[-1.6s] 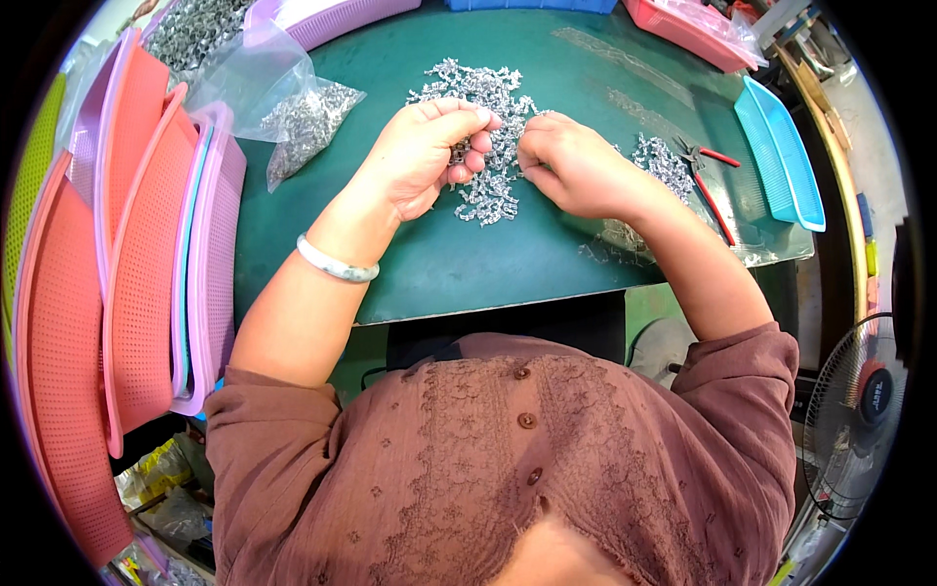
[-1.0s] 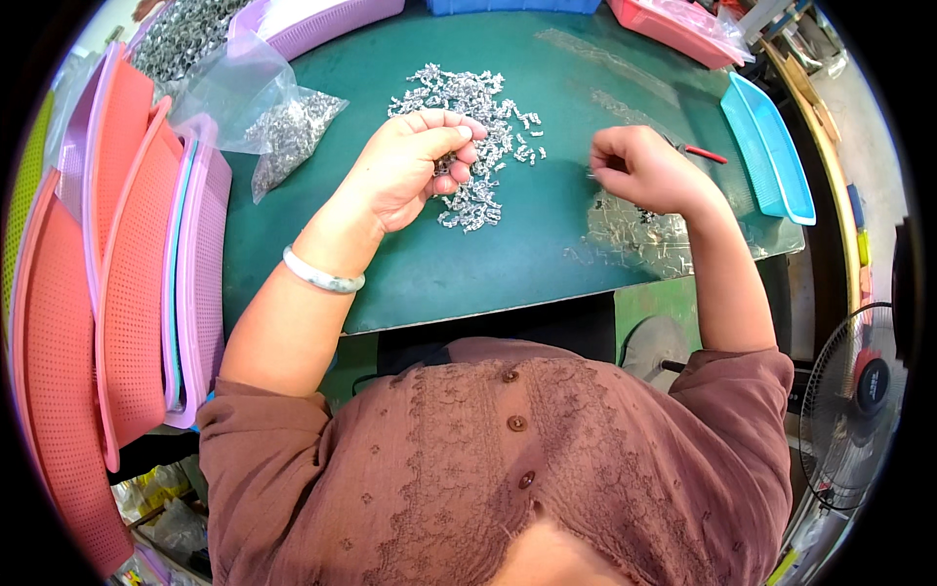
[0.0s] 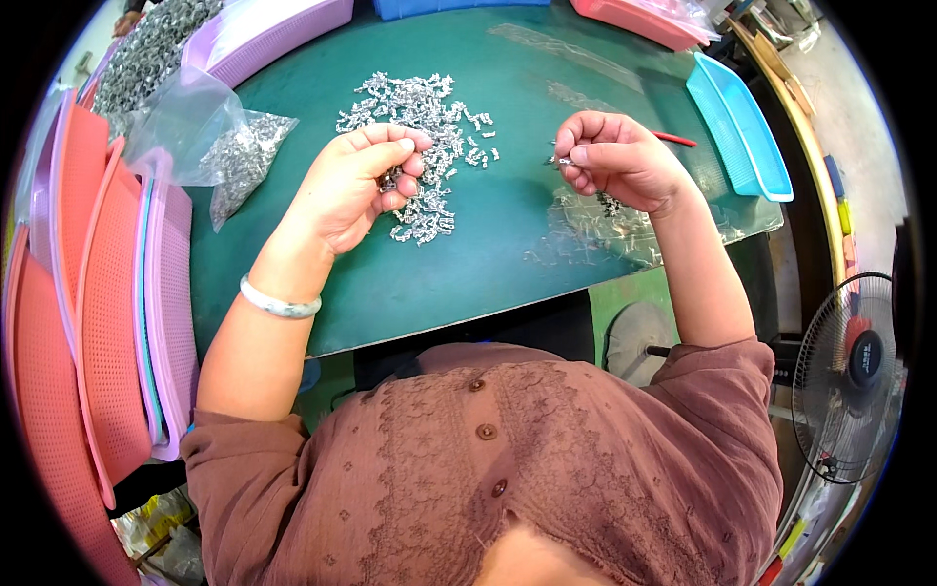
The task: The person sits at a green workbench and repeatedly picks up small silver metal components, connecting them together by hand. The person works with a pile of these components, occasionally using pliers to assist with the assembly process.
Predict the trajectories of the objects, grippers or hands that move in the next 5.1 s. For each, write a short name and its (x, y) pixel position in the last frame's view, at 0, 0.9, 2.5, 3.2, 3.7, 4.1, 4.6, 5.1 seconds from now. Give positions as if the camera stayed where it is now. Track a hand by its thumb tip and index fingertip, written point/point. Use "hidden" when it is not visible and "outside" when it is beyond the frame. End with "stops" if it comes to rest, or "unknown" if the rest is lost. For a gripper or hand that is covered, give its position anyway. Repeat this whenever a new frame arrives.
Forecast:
handful of small silver metal components: (389, 179) (390, 175) (399, 185) (402, 188) (413, 200) stops
left hand: (412, 143)/(425, 143) (411, 139)/(427, 142) (427, 154)/(430, 156) (427, 149)/(435, 159) (440, 164)/(446, 172) stops
right hand: (575, 155)/(566, 150) (482, 187)/(475, 176) (474, 162)/(470, 152) (471, 157)/(470, 151) (467, 161)/(465, 153) stops

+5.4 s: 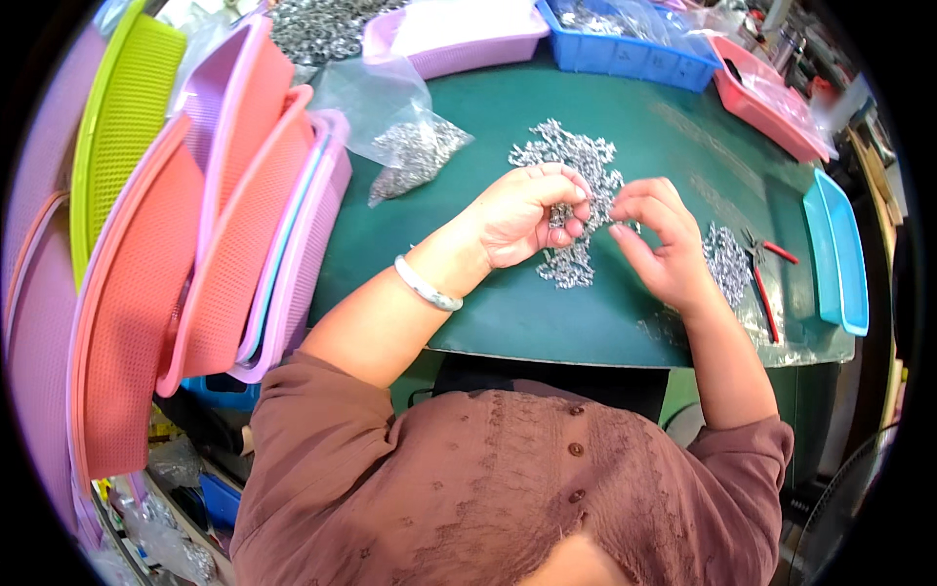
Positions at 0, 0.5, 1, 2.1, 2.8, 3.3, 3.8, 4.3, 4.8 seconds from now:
handful of small silver metal components: (559, 215) (350, 40) hidden hidden hidden hidden hidden hidden hidden
small silver metal component: hidden hidden hidden (603, 243) (604, 227) (601, 222) hidden hidden hidden
left hand: (577, 190)/(583, 193) (348, 10)/(354, 8) (382, 31)/(374, 32) (595, 250)/(582, 240) (597, 234)/(595, 230) (593, 233)/(594, 225) (567, 203)/(579, 197) (573, 210)/(584, 206) (596, 239)/(594, 245)
right hand: (620, 229)/(622, 219) (620, 230)/(623, 223) (623, 222)/(623, 216) (618, 249)/(621, 242) (617, 235)/(618, 226) (616, 237)/(614, 227) (610, 253)/(606, 247) (607, 254)/(609, 251) (615, 236)/(616, 227)

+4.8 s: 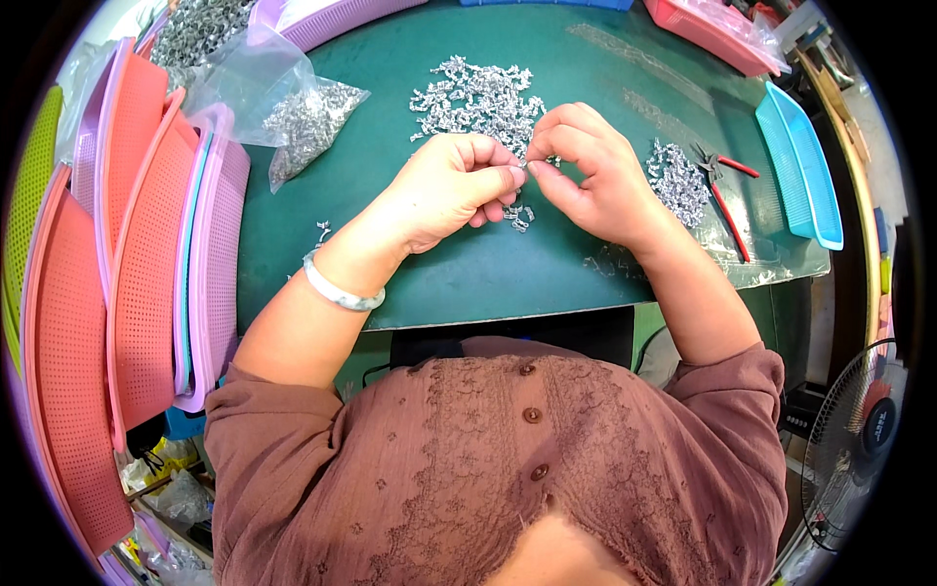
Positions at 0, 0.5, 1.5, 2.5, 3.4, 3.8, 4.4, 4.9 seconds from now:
small silver metal component: hidden hidden hidden (529, 204) (534, 184) (527, 170) (530, 175) hidden
left hand: (523, 174)/(522, 181) (526, 180)/(519, 178) (518, 171)/(520, 166) (513, 168)/(518, 171) (530, 191)/(531, 192) (520, 179)/(521, 178) (522, 187)/(522, 181) (505, 165)/(510, 170)
right hand: (545, 168)/(543, 157) (544, 167)/(544, 158) (563, 166)/(565, 158) (546, 207)/(549, 202) (551, 188)/(553, 176) (541, 218)/(538, 207) (543, 210)/(545, 203) (556, 187)/(562, 181)

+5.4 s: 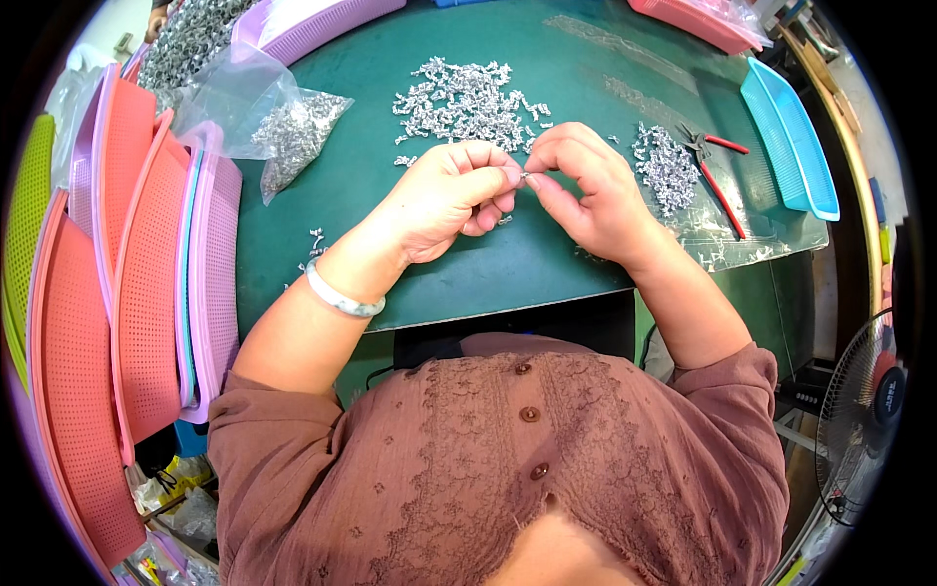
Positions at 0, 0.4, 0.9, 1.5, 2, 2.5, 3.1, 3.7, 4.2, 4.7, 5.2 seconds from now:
small silver metal component: (505, 220) (505, 220) (505, 220) (504, 222) (520, 187) (521, 181) (523, 183) hidden hidden hidden hidden
left hand: (514, 168)/(519, 178) (517, 179)/(519, 174) (516, 177)/(520, 173) (483, 160)/(500, 148) (509, 175)/(513, 194) (516, 187)/(515, 191) (518, 191)/(519, 187) (466, 145)/(484, 135) (489, 154)/(499, 156) (513, 180)/(515, 195) (515, 184)/(516, 187)
right hand: (540, 182)/(543, 169) (542, 181)/(542, 167) (541, 182)/(543, 170) (524, 223)/(522, 212) (539, 189)/(545, 181) (537, 188)/(540, 173) (540, 187)/(544, 174) (523, 209)/(516, 200) (535, 200)/(536, 193) (538, 190)/(542, 180) (537, 188)/(541, 172)

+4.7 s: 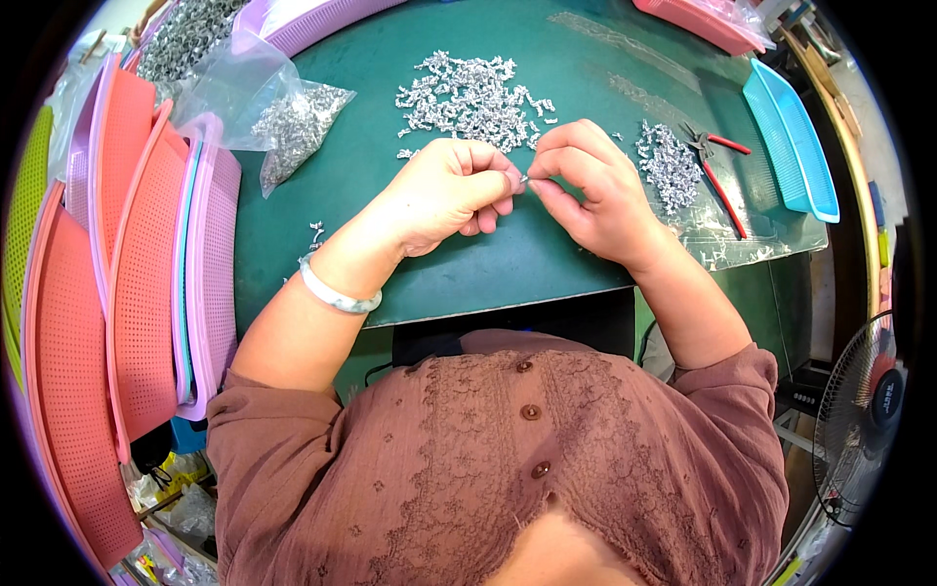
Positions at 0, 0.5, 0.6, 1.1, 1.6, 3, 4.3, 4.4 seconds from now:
small silver metal component: hidden hidden hidden hidden (500, 208) (522, 172) (597, 158) (588, 156)
left hand: (517, 175)/(519, 190) (519, 179)/(520, 182) (519, 181)/(520, 181) (522, 188)/(520, 180) (504, 162)/(501, 154) (509, 168)/(510, 175) (585, 160)/(588, 174) (577, 157)/(579, 170)
right hand: (542, 185)/(547, 175) (541, 183)/(546, 167) (540, 184)/(544, 168) (541, 184)/(541, 170) (517, 212)/(520, 201) (539, 177)/(539, 171) (616, 164)/(618, 128) (609, 161)/(610, 125)

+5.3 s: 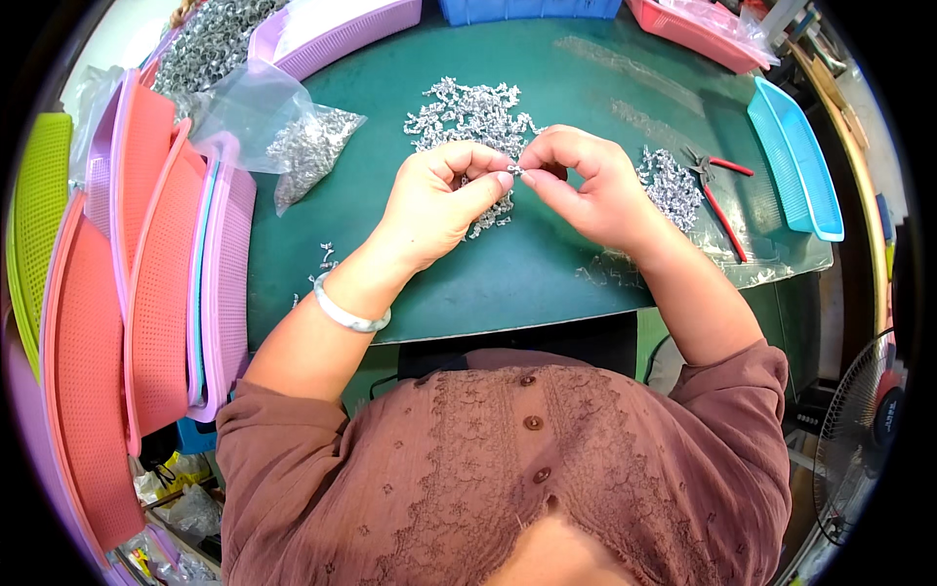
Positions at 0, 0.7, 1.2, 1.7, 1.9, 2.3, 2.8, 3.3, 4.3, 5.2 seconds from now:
left hand: (507, 176)/(512, 168) (472, 161)/(485, 153) (489, 167)/(494, 175) (505, 185)/(510, 189) (509, 191)/(510, 189) (503, 183)/(507, 179) (473, 166)/(484, 158) (509, 192)/(510, 198) (504, 185)/(506, 186) (490, 168)/(492, 176)
right hand: (531, 178)/(528, 167) (527, 196)/(524, 192) (523, 191)/(526, 183) (529, 190)/(530, 176) (530, 189)/(531, 178) (529, 187)/(530, 177) (520, 207)/(522, 202) (529, 191)/(532, 184) (528, 189)/(525, 180) (522, 202)/(525, 197)

